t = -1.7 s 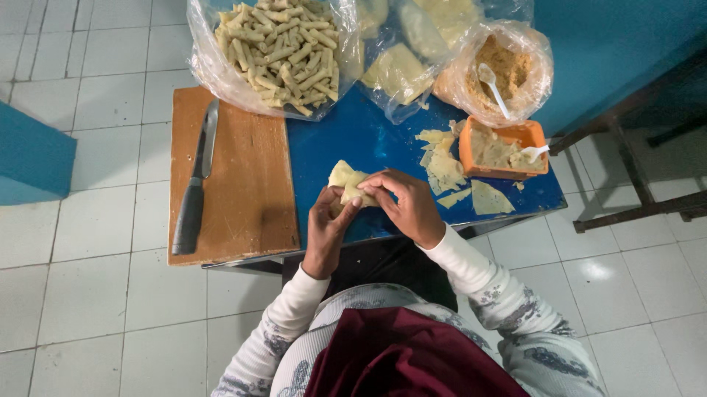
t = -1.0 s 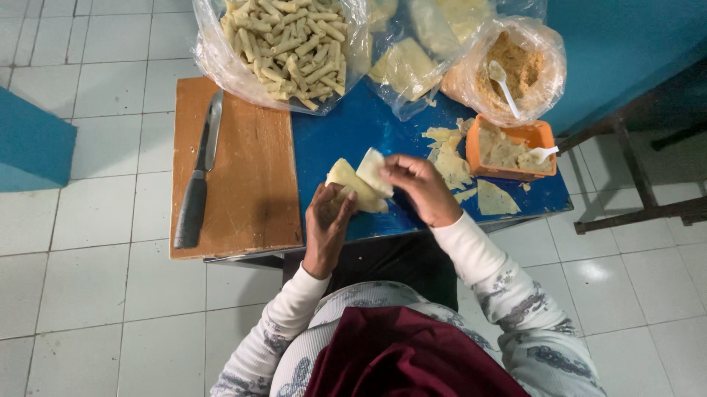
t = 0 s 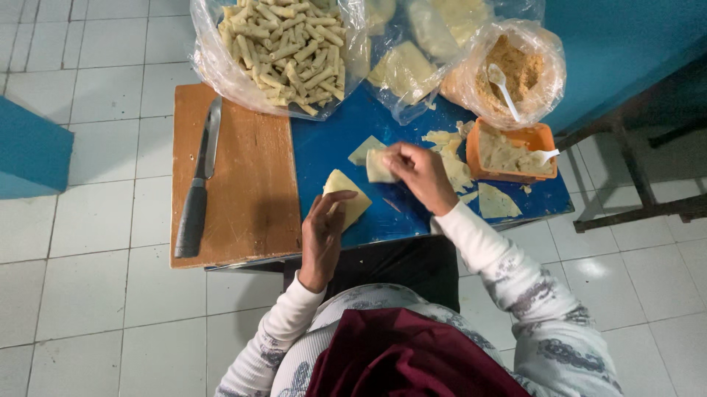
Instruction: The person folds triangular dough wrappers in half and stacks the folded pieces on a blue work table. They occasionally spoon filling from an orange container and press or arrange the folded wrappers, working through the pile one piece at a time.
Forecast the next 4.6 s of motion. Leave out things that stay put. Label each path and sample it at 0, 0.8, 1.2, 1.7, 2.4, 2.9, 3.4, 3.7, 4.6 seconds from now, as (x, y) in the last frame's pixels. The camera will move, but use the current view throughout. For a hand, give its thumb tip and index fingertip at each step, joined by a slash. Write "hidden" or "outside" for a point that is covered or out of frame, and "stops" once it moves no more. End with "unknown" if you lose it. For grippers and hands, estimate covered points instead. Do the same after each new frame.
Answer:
stack of triangular dough wrappers: (346, 196) (334, 201) (347, 203) (350, 182) (353, 193) (346, 199) (348, 198) (350, 195) (336, 194)
thin dough wrapper: hidden hidden hidden hidden (356, 182) (377, 128) (375, 161) (374, 158) hidden
left hand: (342, 206)/(354, 194) (335, 210)/(318, 187) (338, 204)/(327, 190) (329, 185)/(336, 160) (357, 197)/(350, 172) (339, 200)/(335, 184) (340, 197)/(336, 183) (346, 194)/(342, 181) (303, 195)/(314, 171)
right hand: (384, 159)/(381, 155) (378, 174)/(370, 159) (381, 103)/(387, 63) (382, 115)/(381, 103) (366, 198)/(373, 196) (387, 137)/(387, 133) (387, 178)/(376, 171) (367, 199)/(369, 185) (387, 184)/(381, 179)

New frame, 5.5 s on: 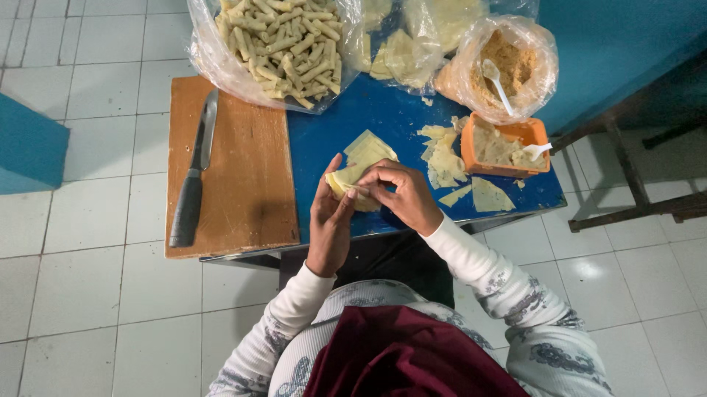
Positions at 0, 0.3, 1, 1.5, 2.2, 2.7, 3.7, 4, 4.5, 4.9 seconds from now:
stack of triangular dough wrappers: (350, 185) (349, 192) (336, 187) (348, 189) (335, 192) (342, 189) (354, 196) (359, 200) (325, 198) (324, 198)
thin dough wrapper: hidden (364, 176) (372, 169) (371, 161) hidden hidden hidden hidden hidden hidden
thin dough wrapper: hidden hidden hidden (351, 179) (372, 176) (375, 173) hidden hidden hidden hidden
thin dough wrapper: hidden hidden hidden hidden hidden hidden (365, 185) (367, 186) (378, 175) (372, 187)
left hand: (352, 190)/(340, 156) (347, 191)/(337, 160) (330, 190)/(317, 165) (349, 193)/(344, 169) (328, 191)/(323, 172) (335, 187)/(332, 169) (361, 190)/(352, 181) (357, 192)/(351, 185) (318, 189)/(311, 187) (316, 187)/(310, 185)
right hand: (360, 190)/(362, 185) (377, 174)/(371, 178) (381, 191)/(375, 183) (362, 192)/(366, 188) (387, 185)/(381, 176) (380, 199)/(377, 188) (365, 199)/(373, 174) (375, 187)/(375, 180) (398, 170)/(392, 158) (377, 207)/(366, 191)

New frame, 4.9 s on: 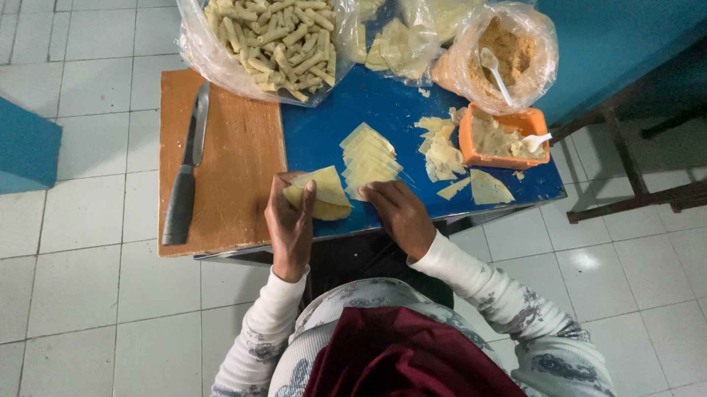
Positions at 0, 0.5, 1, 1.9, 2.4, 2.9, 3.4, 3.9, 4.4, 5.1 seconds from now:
stack of triangular dough wrappers: (321, 193) (347, 199) (329, 194) (335, 185) (349, 188) (346, 193) (277, 178) (269, 179) stops
thin dough wrapper: (370, 181) (367, 166) hidden hidden hidden hidden hidden hidden hidden hidden
thin dough wrapper: hidden (351, 187) (378, 167) (373, 193) hidden hidden hidden hidden hidden hidden
thin dough wrapper: hidden hidden hidden hidden hidden (381, 165) (375, 198) (381, 205) stops
left hand: (313, 182)/(307, 180) (347, 181)/(338, 181) (315, 192)/(316, 174) (297, 182)/(318, 161) (321, 184)/(328, 154) (342, 196)/(334, 163) (267, 177)/(232, 140) (374, 233)/(377, 207) (361, 231)/(376, 208) (377, 231)/(373, 203)
right hand: (376, 201)/(364, 185) (359, 197)/(362, 184) (390, 167)/(387, 160) (382, 211)/(377, 198) (361, 196)/(360, 186) (403, 162)/(400, 165) (386, 214)/(379, 207) (424, 199)/(421, 184) (493, 162)/(499, 140) (471, 172)/(479, 142)

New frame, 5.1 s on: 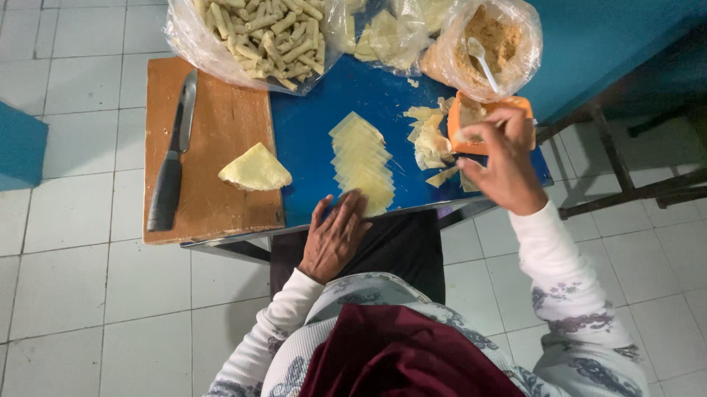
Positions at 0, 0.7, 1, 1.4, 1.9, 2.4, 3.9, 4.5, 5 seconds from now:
left hand: (367, 224)/(363, 196) (365, 222)/(360, 196) (364, 222)/(361, 198) (381, 227)/(364, 206) (369, 210)/(353, 170) (367, 203)/(354, 167) (372, 188)/(355, 165) (374, 191)/(356, 166) (368, 191)/(353, 170)
right hand: (460, 164)/(467, 134) (403, 184)/(380, 169) (385, 200)/(356, 177) (397, 185)/(366, 162) (392, 173)/(355, 154) (404, 168)/(365, 154) (395, 132)/(366, 111) (396, 117)/(343, 114) (397, 132)/(349, 112)

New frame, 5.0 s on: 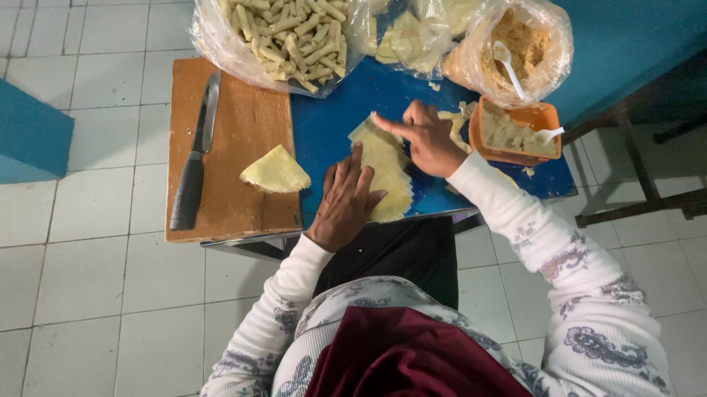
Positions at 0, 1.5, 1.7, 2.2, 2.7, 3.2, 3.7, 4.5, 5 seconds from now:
white plastic spoon: (508, 66) (508, 66) (508, 66) (508, 66) (505, 64) (520, 87) (530, 79) (407, 200) (407, 205)
left hand: (384, 194)/(369, 173) (369, 200)/(365, 174) (370, 200)/(366, 174) (371, 201)/(366, 174) (369, 202)/(365, 175) (365, 197)/(363, 172) (367, 208)/(351, 202) (364, 213)/(359, 201) (368, 218)/(370, 211)
right hand: (415, 135)/(367, 114) (523, 174)/(526, 133) (516, 171)/(521, 132) (527, 147)/(512, 130) (517, 88)/(521, 74) (539, 98)/(537, 91) (558, 99)/(552, 91) (439, 208)/(434, 200) (452, 218)/(436, 209)

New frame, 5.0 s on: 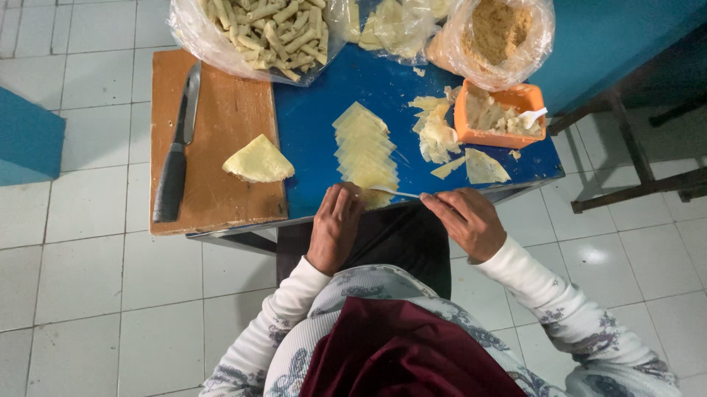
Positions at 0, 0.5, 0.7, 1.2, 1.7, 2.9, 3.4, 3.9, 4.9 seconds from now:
white plastic spoon: (395, 193) (498, 55) (489, 48) (491, 58) stops
thin dough wrapper: (372, 192) (374, 190) (376, 190) (375, 188) (373, 190) (369, 186) (370, 180) (372, 180) (368, 174)
left hand: (358, 208)/(359, 200) (365, 211)/(361, 190) (363, 207)/(361, 189) (360, 205)/(361, 191) (363, 205)/(365, 190) (360, 189)/(365, 186) (364, 187)/(363, 186) (363, 193)/(366, 179) (353, 193)/(362, 171)
right hand: (441, 205)/(424, 196) (535, 72)/(527, 61) (512, 77)/(505, 60) (419, 187)/(418, 181) (381, 210)/(385, 187) (377, 191)/(378, 179) (375, 185)/(377, 175) (374, 184)/(376, 176) (383, 167)/(372, 152)

